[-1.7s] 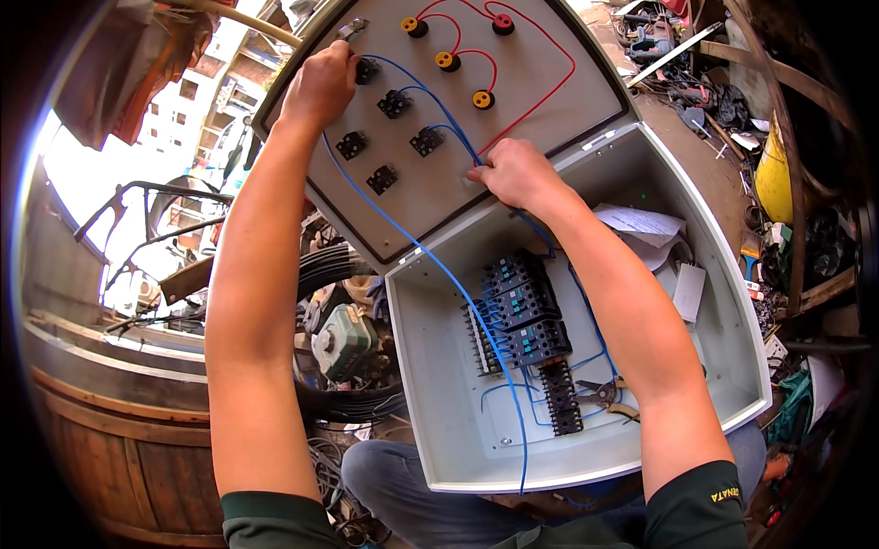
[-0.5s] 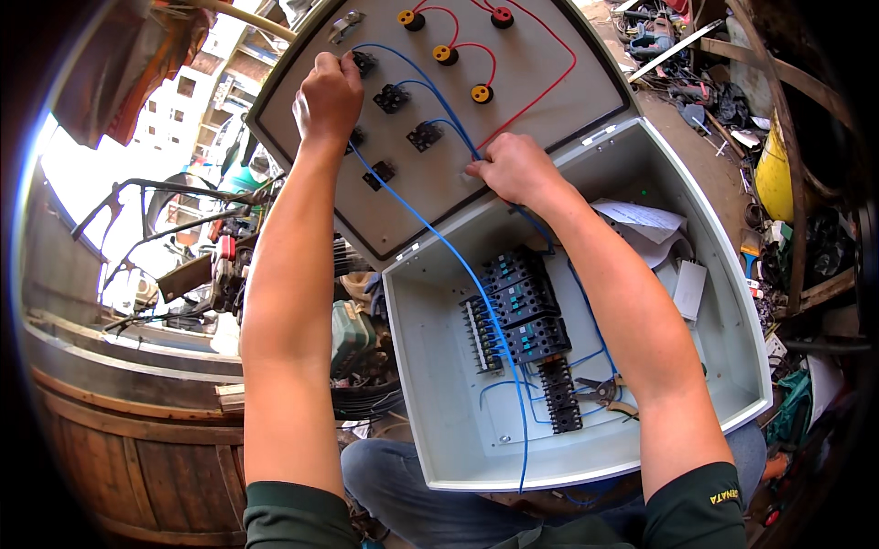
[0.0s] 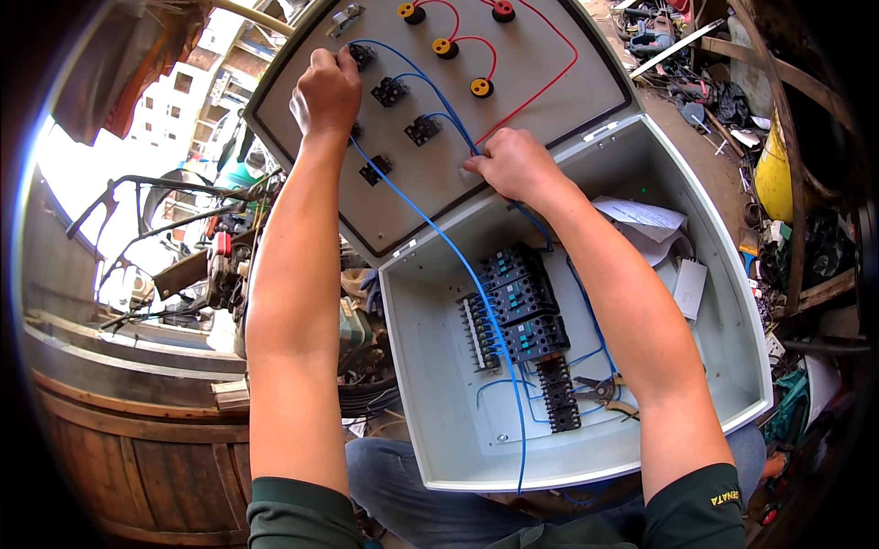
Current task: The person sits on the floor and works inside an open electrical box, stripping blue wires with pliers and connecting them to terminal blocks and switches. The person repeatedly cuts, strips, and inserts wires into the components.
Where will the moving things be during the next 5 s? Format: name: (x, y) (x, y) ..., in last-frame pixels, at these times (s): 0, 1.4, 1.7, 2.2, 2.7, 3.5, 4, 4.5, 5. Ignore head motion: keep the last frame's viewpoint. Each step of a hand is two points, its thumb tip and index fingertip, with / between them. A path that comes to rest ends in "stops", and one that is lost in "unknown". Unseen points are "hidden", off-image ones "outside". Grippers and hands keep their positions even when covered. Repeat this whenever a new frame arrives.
wire stripper pliers with tan and green handles: (607, 393) (617, 388) (565, 405) (493, 442) (509, 427) (513, 438) (506, 490) (552, 462) (536, 444)
long blue wire: (419, 71) (512, 346) (476, 336) (496, 352) (539, 387) (552, 398) (524, 383) (507, 365) (424, 329)
bundle of blue and red wires: (471, 145) (521, 186) stops
left hand: (347, 50)/(334, 69) (471, 384)/(466, 380) (438, 378)/(447, 368) (448, 391)/(460, 380) (479, 412)/(488, 400) (488, 439)/(496, 395) (446, 468)/(506, 414) (461, 436)/(486, 427) (471, 415)/(483, 394)
right hand: (470, 166)/(490, 175) (649, 376)/(652, 364) (595, 420)/(602, 390) (529, 476)/(534, 431) (545, 447)/(547, 428) (543, 457)/(546, 438) (525, 497)/(538, 455) (557, 484)/(572, 407) (567, 446)/(570, 389)

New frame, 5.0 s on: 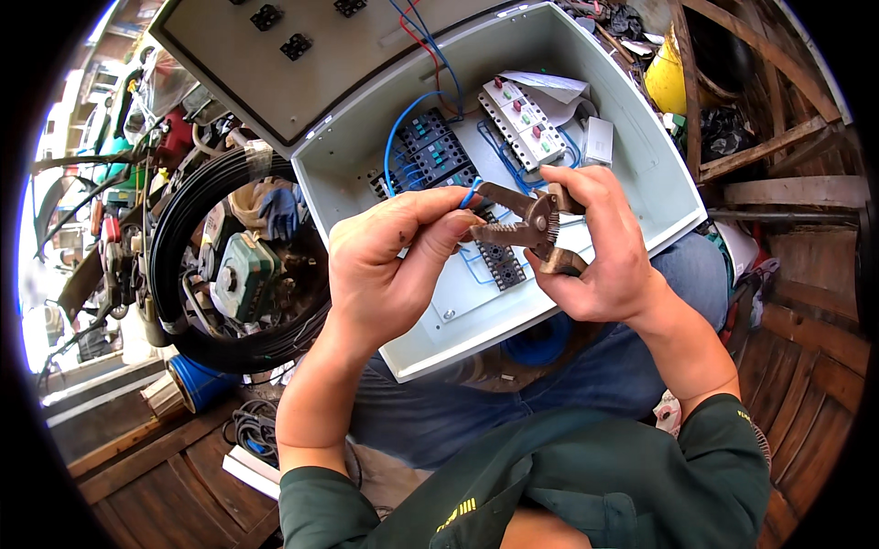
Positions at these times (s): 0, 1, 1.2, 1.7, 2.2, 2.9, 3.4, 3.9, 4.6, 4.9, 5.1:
wire stripper pliers with tan and green handles: (538, 225) (531, 239) (529, 242) (540, 253) (729, 227) (576, 218) (523, 234) stops
green-handled screwdriver: (591, 217) (591, 217) (591, 217) (591, 217) (591, 217) (587, 220) (585, 221) (598, 177) outside stops
long blue wire: (391, 137) (418, 130) (418, 129) (450, 144) (465, 164) (330, 138) outside outside outside stops
left hand: (458, 222)/(464, 198) (473, 249)/(473, 233) (473, 252)/(470, 239) (518, 277)/(479, 261) (546, 248)/(482, 259) (397, 219)/(378, 200) outside outside outside stops
right hand: (549, 255)/(548, 172) (552, 257)/(542, 183) (549, 260)/(536, 189) (557, 273)/(540, 220) (664, 222)/(708, 176) (585, 237)/(576, 204) (597, 242)/(603, 220) (616, 179)/(619, 166) unknown

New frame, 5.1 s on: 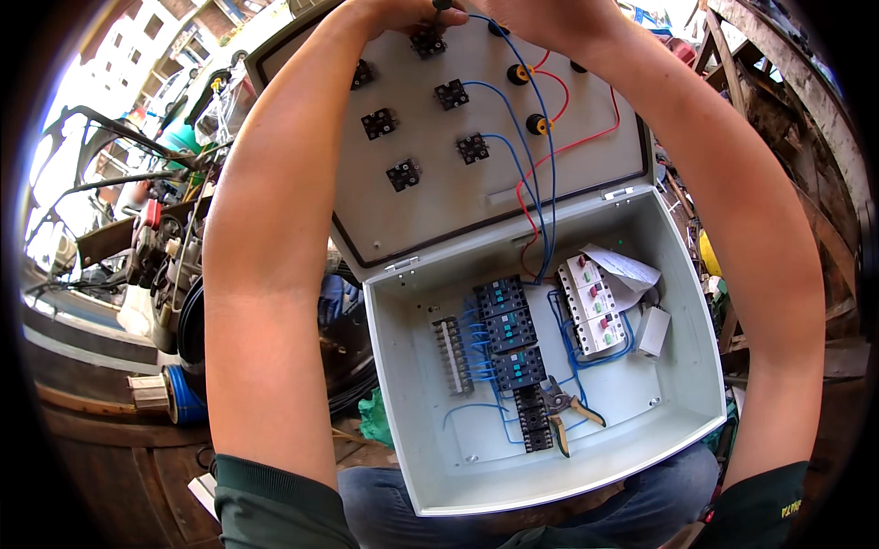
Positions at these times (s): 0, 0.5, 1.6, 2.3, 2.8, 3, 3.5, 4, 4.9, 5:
long blue wire: (540, 99) (529, 130) (517, 152) (527, 125) (527, 110) (528, 107) (526, 102) (527, 101) stops
left hand: (453, 26)/(447, 9) (423, 21)/outside (389, 12)/outside (406, 15)/outside (419, 15)/outside (422, 15)/outside (422, 19)/(420, 4) (423, 20)/(421, 6) (421, 28)/(418, 16) (414, 36)/(410, 24)
right hand: outside outside outside (416, 2)/outside (427, 14)/(401, 5) (426, 14)/(400, 4) (427, 13)/(401, 2) (426, 15)/(413, 9) outside (439, 4)/outside

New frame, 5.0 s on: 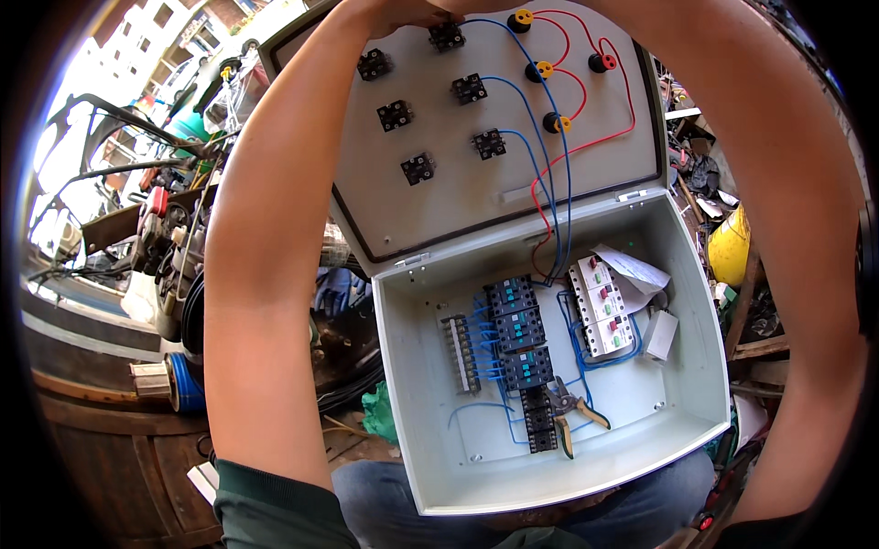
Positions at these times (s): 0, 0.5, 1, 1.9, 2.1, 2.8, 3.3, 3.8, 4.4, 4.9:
long blue wire: (547, 92) (550, 102) (549, 103) (550, 104) (551, 102) (538, 127) (501, 49) (503, 48) (536, 110) (522, 85)
left hand: (432, 28)/(427, 16) (461, 51)/(437, 32) (466, 38)/(455, 31) (470, 29)/(450, 24) (468, 25)/(448, 22) (465, 17)/(450, 20) (488, 79)/(476, 55) (491, 77)/(469, 67) (491, 88)/(479, 70) (502, 132)/(490, 127)
right hand: outside (477, 1)/outside (437, 1)/outside (624, 383)/(624, 371) (592, 153)/(593, 143) (494, 42)/(496, 40) (519, 87)/(525, 91) (507, 82)/(510, 84) (559, 114)/(564, 112) (520, 135)/(521, 134)

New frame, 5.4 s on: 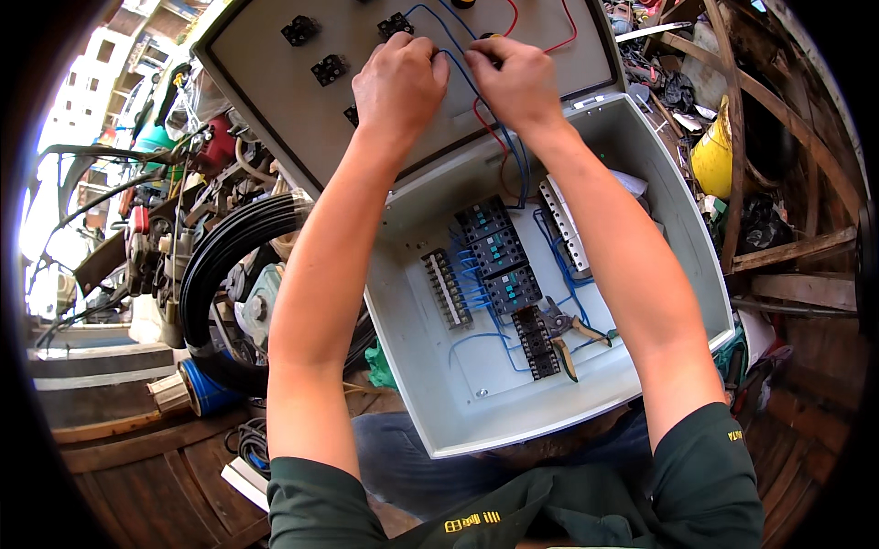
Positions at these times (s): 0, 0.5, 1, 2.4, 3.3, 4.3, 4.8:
long blue wire: (446, 34) (455, 67) (426, 15) (439, 40) (445, 48) (450, 71) (429, 35)
bundle of blue and red wires: (508, 141) (477, 111) (477, 107) (476, 107) (476, 111) (474, 110) (465, 98)
left hand: (441, 58)/(428, 56) (428, 51)/(452, 29) (446, 89)/(467, 62) outside (417, 19)/(434, 9) (450, 67)/(466, 57) (479, 101)/(456, 116)
right hand: (478, 54)/(479, 55) (478, 135)/(488, 128) (479, 131)/(482, 133) (475, 134)/(479, 138) (475, 133)/(480, 136) (471, 134)/(474, 133) (477, 133)/(470, 127)

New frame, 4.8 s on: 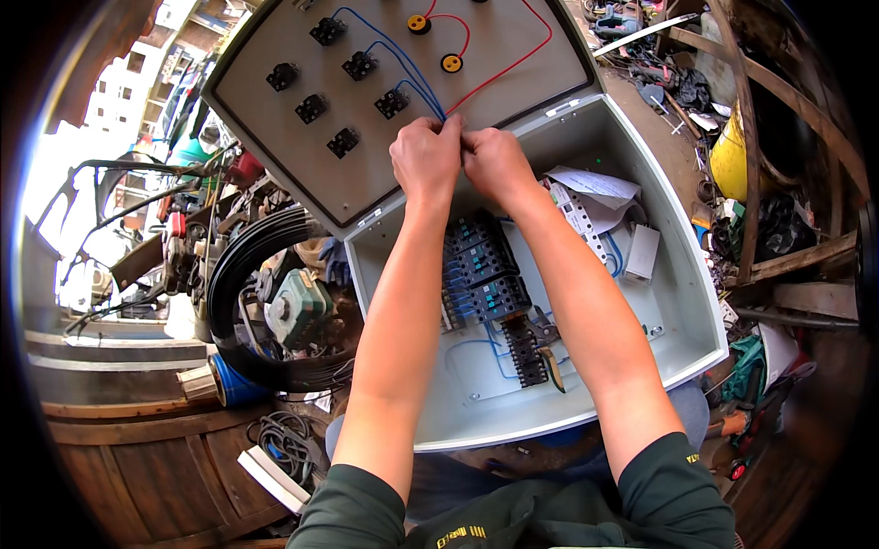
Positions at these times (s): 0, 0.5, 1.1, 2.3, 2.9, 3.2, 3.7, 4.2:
long blue wire: (407, 60) (406, 59) (490, 159) (399, 44) (471, 138) (478, 144) (481, 140) (488, 144)
bundle of blue and red wires: (444, 117) (450, 133) (491, 166) (474, 155) (485, 158) (488, 158) stops
left hand: (456, 118)/(441, 133) (449, 118)/(449, 127) (466, 113)/(472, 118) (466, 119)/(473, 127) (460, 115)/(468, 118) (457, 115)/(464, 115) (447, 145)/(444, 144) (449, 242)/(462, 222)
right hand: (459, 148)/(455, 143) (460, 131)/(460, 125) (424, 67)/(437, 66) (424, 78)/(422, 69) (512, 197)/(518, 187) (517, 180)/(517, 178) (515, 185)/(516, 178) (508, 188)/(514, 173)

